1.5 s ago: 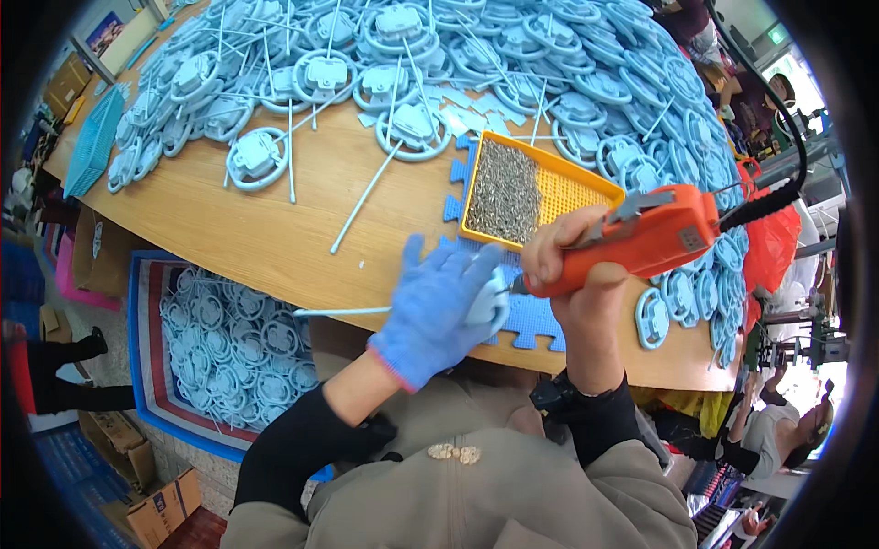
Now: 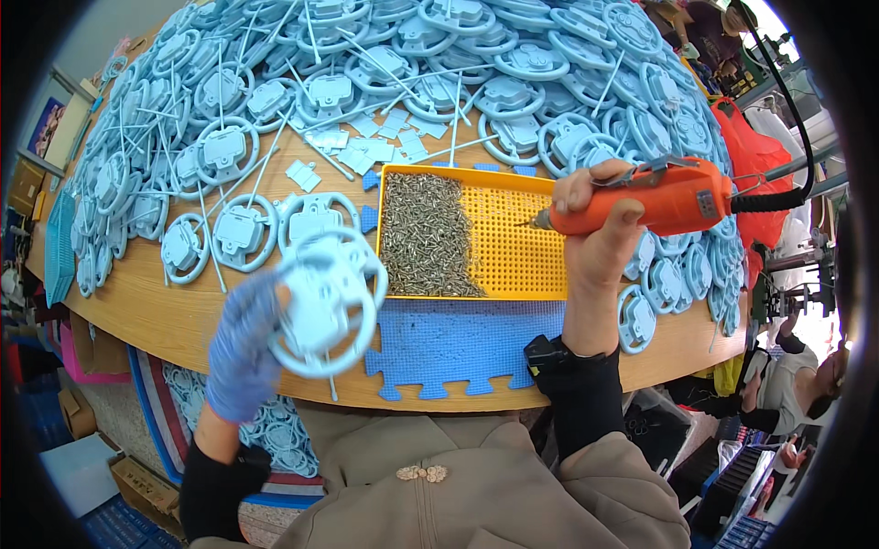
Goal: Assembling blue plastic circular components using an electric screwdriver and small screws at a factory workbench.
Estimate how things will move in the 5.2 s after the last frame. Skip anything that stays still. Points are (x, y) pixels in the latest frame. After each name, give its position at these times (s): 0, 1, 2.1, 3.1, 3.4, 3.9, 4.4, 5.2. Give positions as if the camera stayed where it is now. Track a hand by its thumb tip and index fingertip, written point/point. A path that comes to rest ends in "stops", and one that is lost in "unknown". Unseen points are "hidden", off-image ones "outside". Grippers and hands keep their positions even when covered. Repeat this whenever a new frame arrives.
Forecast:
orange electric screwdriver: (646, 200) (668, 206) (588, 418) (606, 179) (603, 184) (566, 382) (522, 398) (618, 245)
light blue plastic wheel with rod: (320, 313) (443, 368) (449, 372) hidden hidden hidden hidden hidden
light blue plastic wheel with rod: (339, 274) (329, 320) (329, 320) (342, 334) (416, 359) (422, 358) (422, 359) hidden
left hand: (277, 323)/(287, 281) (451, 402)/(444, 328) (475, 380)/(461, 320) (356, 356)/(316, 292) (436, 386)/(428, 319) (448, 366)/(428, 298) (444, 368)/(421, 302) (334, 259)/(306, 181)
right hand: (637, 215)/(595, 167) (687, 223)/(621, 157) (540, 473)/(508, 372) (593, 182)/(561, 155) (594, 186)/(558, 155) (564, 440)/(511, 323) (479, 456)/(454, 350) (610, 279)/(567, 211)

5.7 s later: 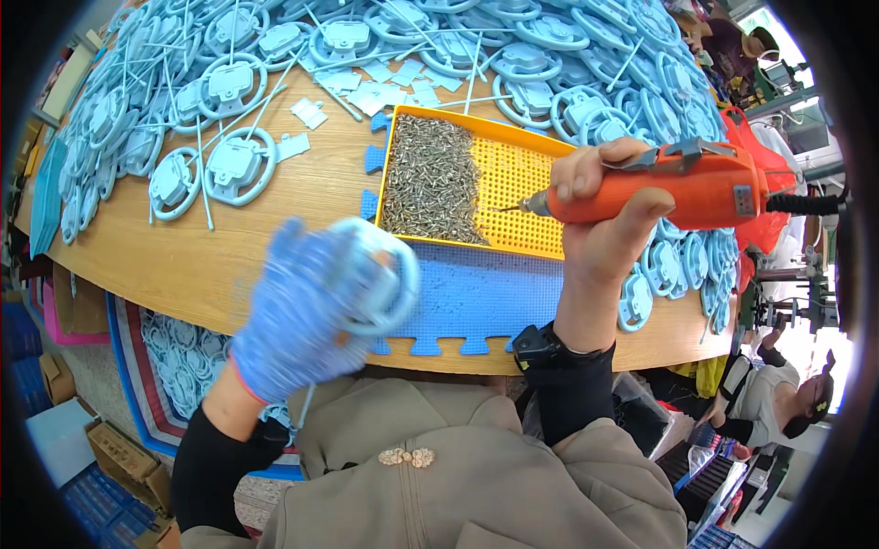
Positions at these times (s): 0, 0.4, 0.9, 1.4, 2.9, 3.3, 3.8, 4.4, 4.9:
orange electric screwdriver: (657, 187) (661, 153) (695, 171) (701, 202) (631, 146) (620, 146) (677, 213) (677, 245) (676, 255)
light blue plastic wheel with rod: (367, 279) (420, 306) stops
left hand: (362, 307)/(376, 233) (463, 252)/(509, 177) (481, 181)/(507, 161) (461, 237)/(481, 216) (426, 184)/(462, 126) (454, 174)/(482, 116) (392, 196)/(392, 126) (383, 154)/(384, 89) (370, 180)/(370, 117)
right hand: (670, 212)/(604, 145) (664, 162)/(600, 111) (707, 188)/(652, 124) (709, 227)/(657, 160) (619, 157)/(571, 118) (602, 153)/(559, 121) (713, 262)/(622, 152) (701, 298)/(620, 186) (694, 310)/(622, 201)

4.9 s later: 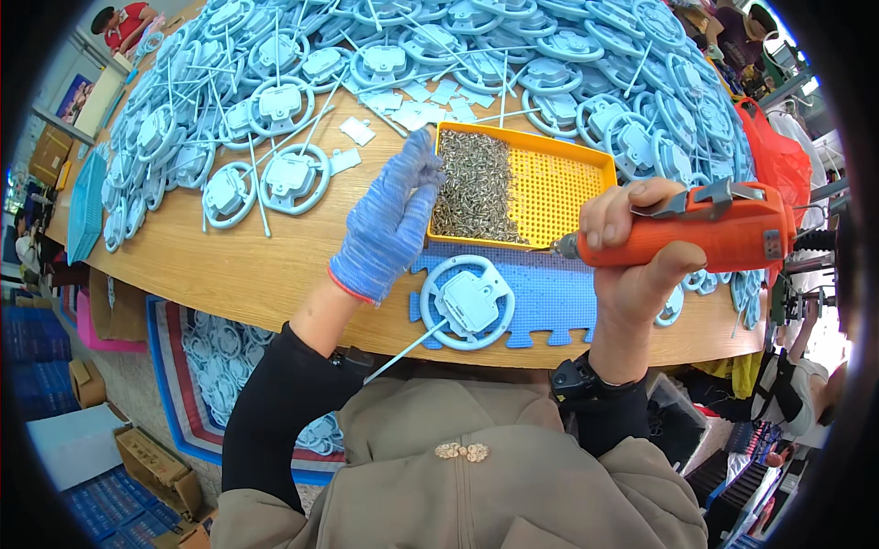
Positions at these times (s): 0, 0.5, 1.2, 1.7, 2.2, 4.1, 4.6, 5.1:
orange electric screwdriver: (684, 228) (658, 248) (598, 254) (688, 167) (671, 141) (680, 267) (666, 148) (649, 130)
light blue plastic wheel with rod: (294, 178) (294, 178) (294, 178) (294, 178) (309, 194) (356, 354) hidden hidden
light blue plastic wheel with rod: (229, 194) (229, 194) (229, 194) (229, 194) (229, 194) (229, 194) (265, 194) (329, 219)
left hand: (421, 188)/(418, 133) (402, 249)/(383, 191) (490, 314)/(475, 252) (290, 321)/(268, 253) (296, 211)/(313, 147) (380, 374)/(375, 323) (270, 226)/(257, 166) (316, 248)/(304, 203)
right hand: (702, 271)/(636, 190) (673, 308)/(597, 211) (555, 292)/(515, 236) (700, 183)/(645, 137) (665, 140)/(632, 118) (709, 326)/(636, 234) (669, 155)/(625, 123) (639, 129)/(609, 112)

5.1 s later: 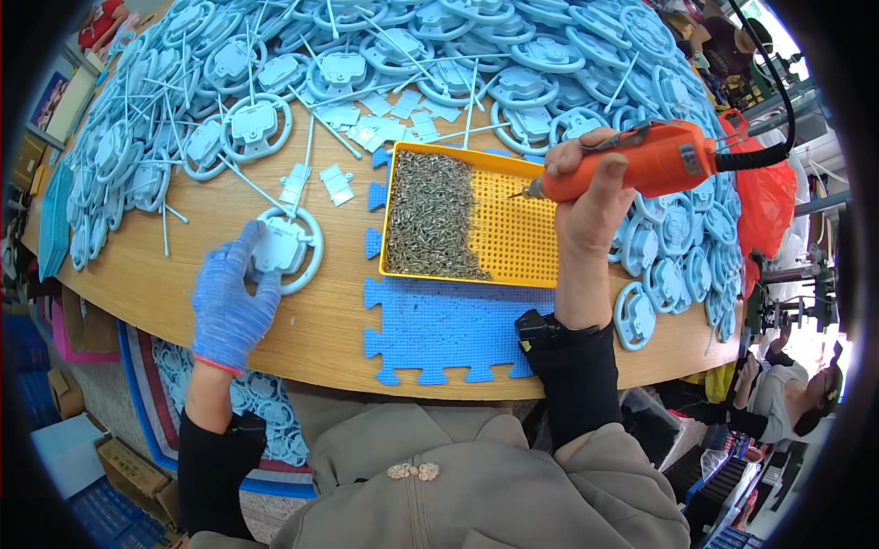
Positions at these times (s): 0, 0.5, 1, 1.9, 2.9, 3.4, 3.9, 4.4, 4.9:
orange electric screwdriver: (632, 163) (682, 192) (338, 342) (557, 313) (628, 164) (670, 211) (467, 443) (454, 418) (651, 176)
light blue plastic wheel with rod: (282, 250) (292, 261) (312, 314) (216, 426) hidden hidden hidden hidden hidden
light blue plastic wheel with rod: (255, 126) (255, 126) (255, 126) (255, 126) (288, 174) (374, 341) (384, 344) (361, 357) hidden
left hand: (271, 279)/(256, 232) (291, 282)/(288, 209) (343, 325)/(295, 258) (267, 418)/(208, 381) (282, 200)/(290, 129) (381, 359)/(367, 281) (412, 362)/(390, 292) (385, 375)/(365, 322) (219, 207)/(192, 150)
right hand: (621, 166)/(587, 138) (699, 207)/(635, 138) (311, 423)/(291, 297) (579, 399)/(481, 248) (618, 170)/(582, 138) (714, 260)/(619, 155) (432, 510)/(399, 382) (456, 500)/(394, 380) (639, 175)/(609, 145)

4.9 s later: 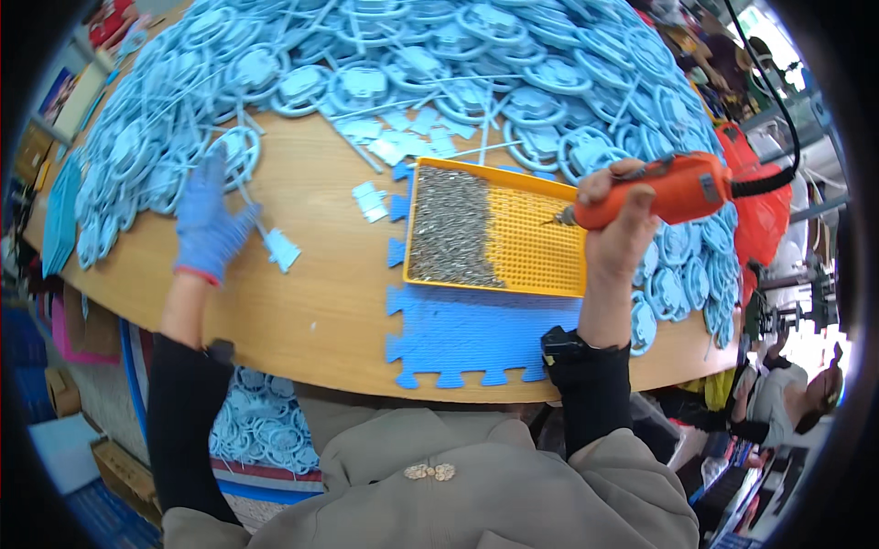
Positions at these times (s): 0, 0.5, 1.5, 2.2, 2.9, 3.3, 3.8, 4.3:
orange electric screwdriver: (655, 194) (654, 185) (598, 326) (606, 307) (670, 273) (675, 245) (665, 237) (666, 227)
light blue plastic wheel with rod: (232, 156) (293, 172) (448, 337) (432, 363) hidden hidden hidden hidden
left hand: (244, 209)/(220, 151) (292, 205)/(294, 132) (466, 355)/(450, 280) (446, 374)/(440, 316) (406, 140)/(417, 111) (208, 115)/(207, 89) (85, 179)/(95, 178) (154, 123)/(164, 110)
right hand: (645, 193)/(619, 165) (645, 181)/(623, 162) (568, 382)/(534, 285) (616, 362)/(545, 287) (673, 315)/(629, 256) (680, 289)/(638, 232) (675, 284)/(628, 222) (673, 252)/(632, 204)

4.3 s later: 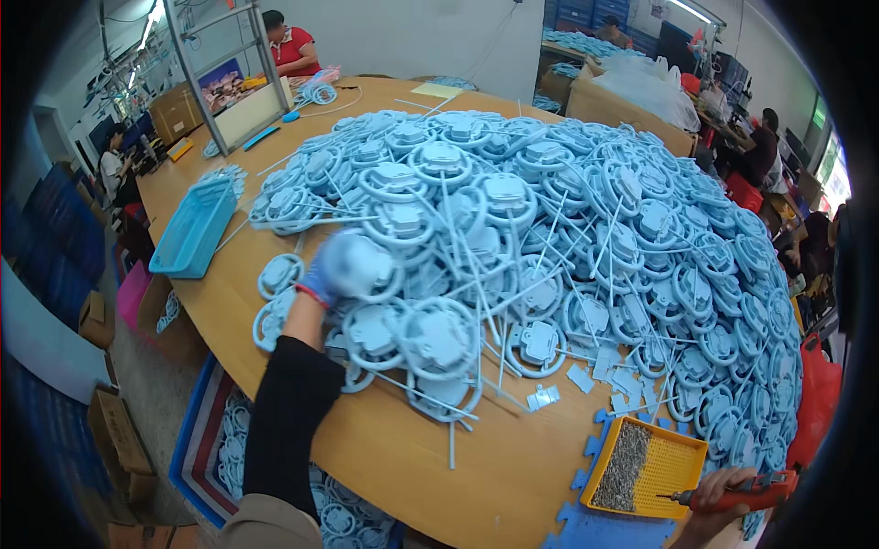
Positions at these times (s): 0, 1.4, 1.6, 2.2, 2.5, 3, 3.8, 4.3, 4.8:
orange electric screwdriver: (744, 493) (731, 521) (734, 507) (746, 468) (738, 457) (736, 456) (696, 544) (709, 544) (742, 459)
light blue plastic wheel with rod: hidden (452, 485) (454, 482) (452, 494) (446, 505) outside (592, 544) outside hidden
light blue plastic wheel with rod: (439, 336) (512, 464) stops
left hand: (355, 246)/(368, 236) (462, 495)/(434, 440) (470, 495)/(448, 438) (451, 505)/(452, 461) (433, 515)/(448, 478) outside outside/(608, 516) outside (485, 479)/(540, 454)
right hand: (742, 509)/(734, 475) (728, 539)/(722, 499) (731, 525)/(722, 485) (741, 477)/(731, 445) (733, 464)/(722, 436) (732, 464)/(720, 436) outside/(666, 528) outside/(690, 531) (738, 470)/(724, 436)

